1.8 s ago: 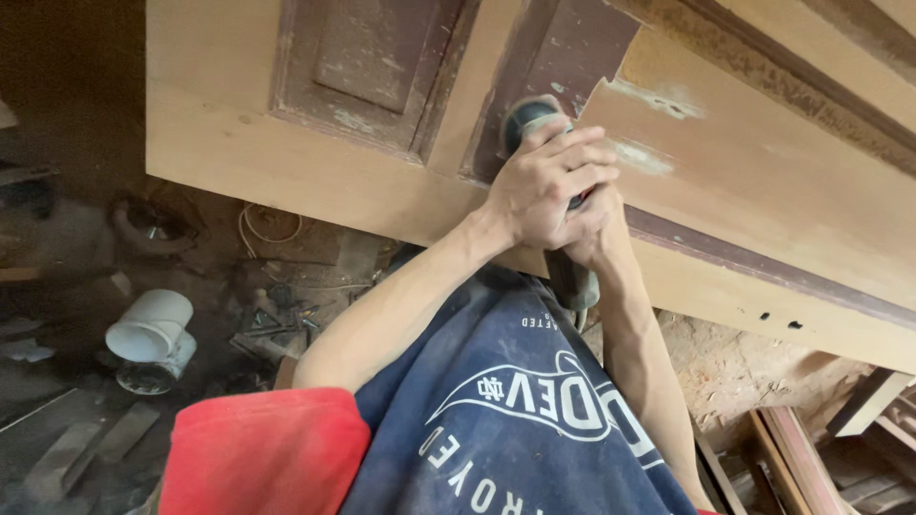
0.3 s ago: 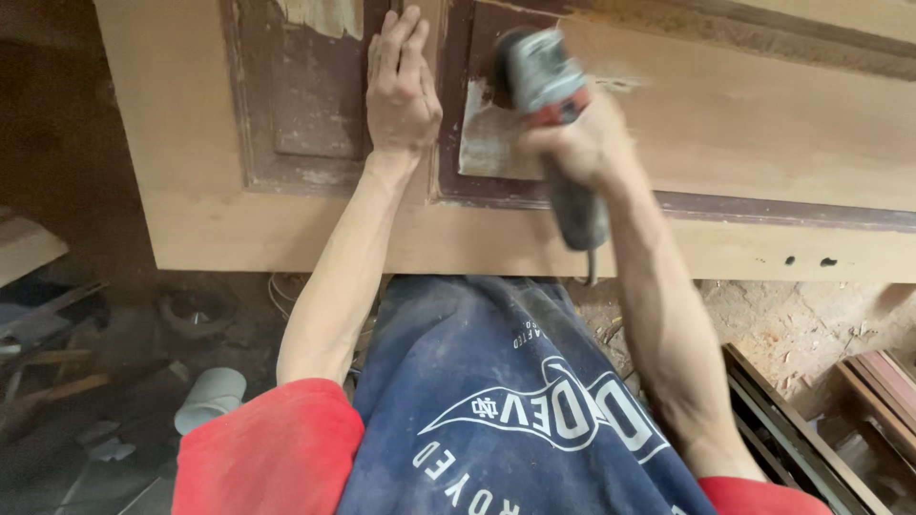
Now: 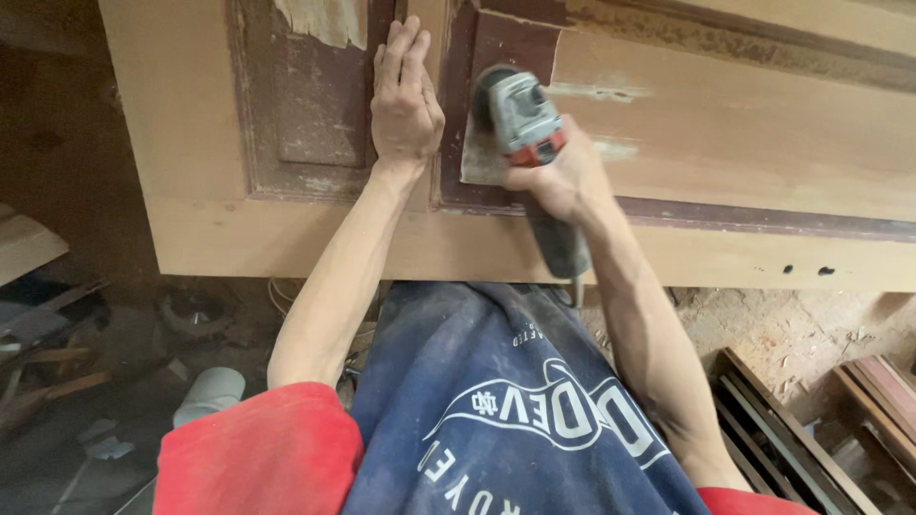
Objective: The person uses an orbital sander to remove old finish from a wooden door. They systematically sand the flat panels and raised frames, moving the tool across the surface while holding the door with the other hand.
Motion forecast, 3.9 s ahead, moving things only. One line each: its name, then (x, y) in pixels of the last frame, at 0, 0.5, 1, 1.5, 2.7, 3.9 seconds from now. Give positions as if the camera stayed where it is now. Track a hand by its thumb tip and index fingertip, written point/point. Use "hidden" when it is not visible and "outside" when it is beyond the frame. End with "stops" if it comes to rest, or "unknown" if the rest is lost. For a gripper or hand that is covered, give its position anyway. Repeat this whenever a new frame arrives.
grey and red corded sander: (538, 169) (531, 156) (545, 141) (629, 132) (538, 114) (578, 123)
left hand: (417, 70)/(425, 33) (420, 69)/(423, 33) (439, 71)/(424, 26) (452, 75)/(426, 16) (436, 70)/(421, 23) (449, 74)/(421, 23)
right hand: (515, 168)/(539, 127) (507, 159)/(526, 121) (517, 141)/(542, 107) (595, 122)/(613, 94) (503, 111)/(524, 85) (545, 111)/(561, 90)

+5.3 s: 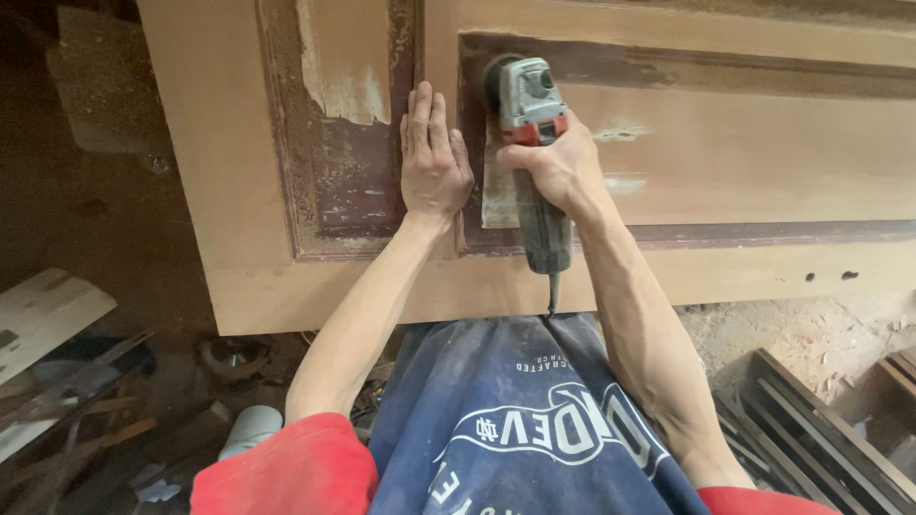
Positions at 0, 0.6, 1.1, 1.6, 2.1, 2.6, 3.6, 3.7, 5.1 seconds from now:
grey and red corded sander: (535, 160) (600, 169) (545, 196) (603, 205) (587, 213) (551, 239) (639, 244) (673, 241) (698, 187)
left hand: (453, 132)/(436, 93) (455, 133)/(438, 94) (447, 132)/(438, 96) (470, 135)/(438, 97) (454, 131)/(440, 96) (448, 133)/(438, 97) (462, 136)/(440, 96) (466, 135)/(441, 96) (498, 150)/(464, 89)
right hand: (505, 153)/(523, 123) (568, 161)/(577, 143) (523, 196)/(549, 159) (574, 202)/(590, 178) (565, 214)/(585, 184) (521, 251)/(548, 212) (613, 244)/(620, 218) (648, 234)/(654, 214) (673, 176)/(684, 160)

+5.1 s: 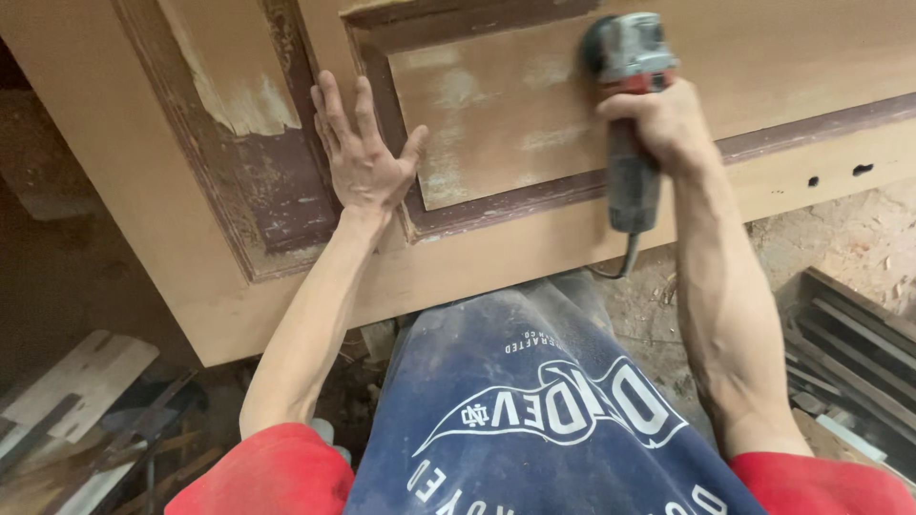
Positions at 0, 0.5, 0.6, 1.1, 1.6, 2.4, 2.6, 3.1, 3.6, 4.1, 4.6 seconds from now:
grey and red corded sander: (633, 117) (501, 150) (492, 141) (682, 86) outside (688, 117) (672, 123) (774, 140) (691, 153) (859, 117) (640, 119)
left hand: (419, 130)/(356, 77) (403, 122)/(361, 77) (414, 127)/(370, 82) (556, 120)/(528, 54) (602, 79)/(566, 18) (575, 55)/(554, 17) (573, 52)/(556, 16) (581, 55)/(565, 20) (573, 60)/(553, 23) (611, 101)/(596, 36) (568, 71)/(547, 28)
right hand: (602, 112)/(612, 91) (476, 153)/(505, 113) (464, 148)/(496, 106) (656, 86)/(670, 58) (890, 56)/(888, 39) (676, 126)/(688, 81) (664, 129)/(678, 90) (751, 135)/(760, 117) (675, 158)/(695, 119) (837, 104)/(839, 100) (631, 128)/(647, 87)

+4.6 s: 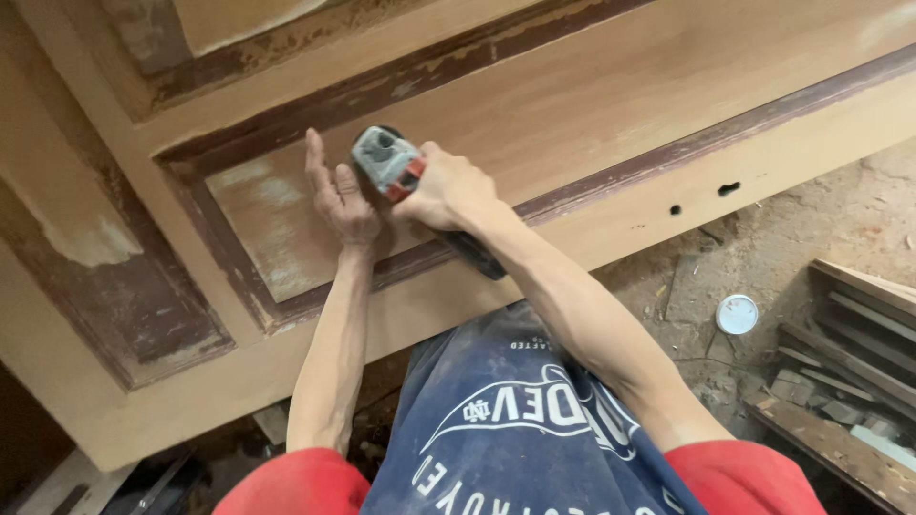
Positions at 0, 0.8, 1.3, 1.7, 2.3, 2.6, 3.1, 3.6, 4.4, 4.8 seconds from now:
grey and red corded sander: (422, 197) (790, 67) (849, 27) (672, 88) outside outside (702, 132) (723, 133) outside outside
left hand: (345, 167)/(317, 134) (613, 113)/(573, 66) (628, 99)/(587, 59) (610, 94)/(577, 64) (602, 95)/(564, 70) (591, 98)/(556, 73) (569, 110)/(545, 86) (597, 130)/(570, 100) (784, 67)/(768, 14) (781, 63)/(767, 10)
right hand: (403, 212)/(431, 165) (763, 66)/(768, 44) (820, 23)/(818, 8) (666, 94)/(672, 55) outside outside (685, 143)/(696, 104) (707, 144)/(716, 113) outside outside

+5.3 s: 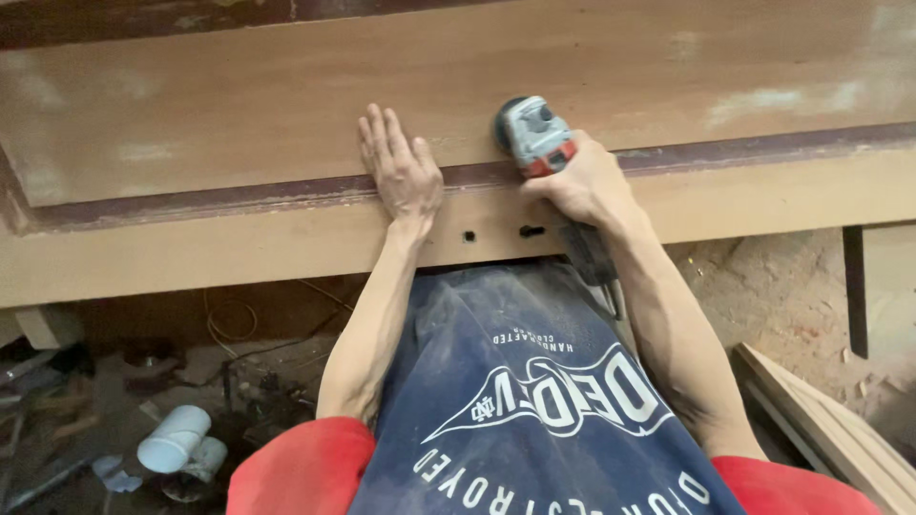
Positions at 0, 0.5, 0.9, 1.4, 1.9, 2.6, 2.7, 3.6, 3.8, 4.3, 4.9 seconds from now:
grey and red corded sander: (557, 186) (621, 188) (850, 162) (765, 175) outside (861, 127) (825, 122) (812, 123) (855, 121) (601, 136) (357, 121)
left hand: (421, 141)/(389, 111) (488, 147)/(459, 105) (614, 134)/(600, 73) (617, 131)/(605, 71) (717, 120)/(714, 52) (712, 118)/(704, 44) (689, 124)/(678, 56) (592, 131)/(556, 78) (593, 131)/(559, 75) (483, 126)/(437, 74) (268, 104)/(201, 66)
right hand: (526, 192)/(558, 153) (595, 186)/(631, 158) (828, 144)/(838, 142) (753, 169)/(780, 146) outside (837, 113)/(845, 98) (798, 112)/(806, 95) (783, 113)/(796, 98) (827, 104)/(833, 98) (569, 126)/(583, 103) (319, 121)/(352, 90)

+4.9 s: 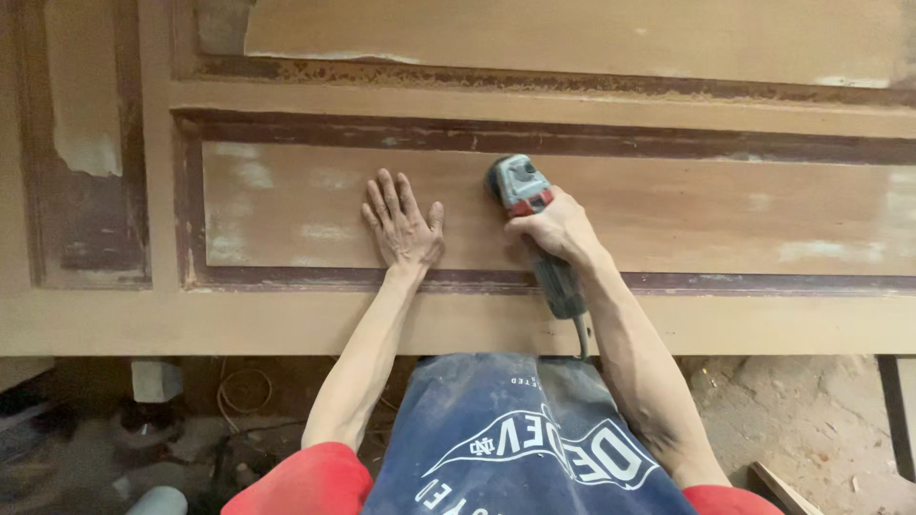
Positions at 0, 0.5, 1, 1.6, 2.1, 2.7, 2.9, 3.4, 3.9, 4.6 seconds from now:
grey and red corded sander: (538, 233) (553, 116) (473, 94) (622, 86) (459, 77) (247, 71) (238, 73) (369, 84) (370, 89) (209, 67)
left hand: (439, 207)/(398, 174) (449, 149)/(400, 108) (448, 147)/(402, 108) (448, 145)/(401, 103) (419, 143)/(385, 109) (234, 108)/(179, 70) (223, 94)/(174, 64) (223, 89)/(181, 65) (223, 89)/(185, 67) (179, 78)/(147, 54)
right hand: (513, 230)/(532, 209) (525, 101)/(534, 95) (444, 80)/(476, 58) (591, 73)/(598, 59) (425, 66)/(435, 49) (215, 65)/(233, 52) (202, 68)/(226, 53) (337, 75)/(359, 59) (343, 75)/(363, 63) (182, 63)/(195, 47)

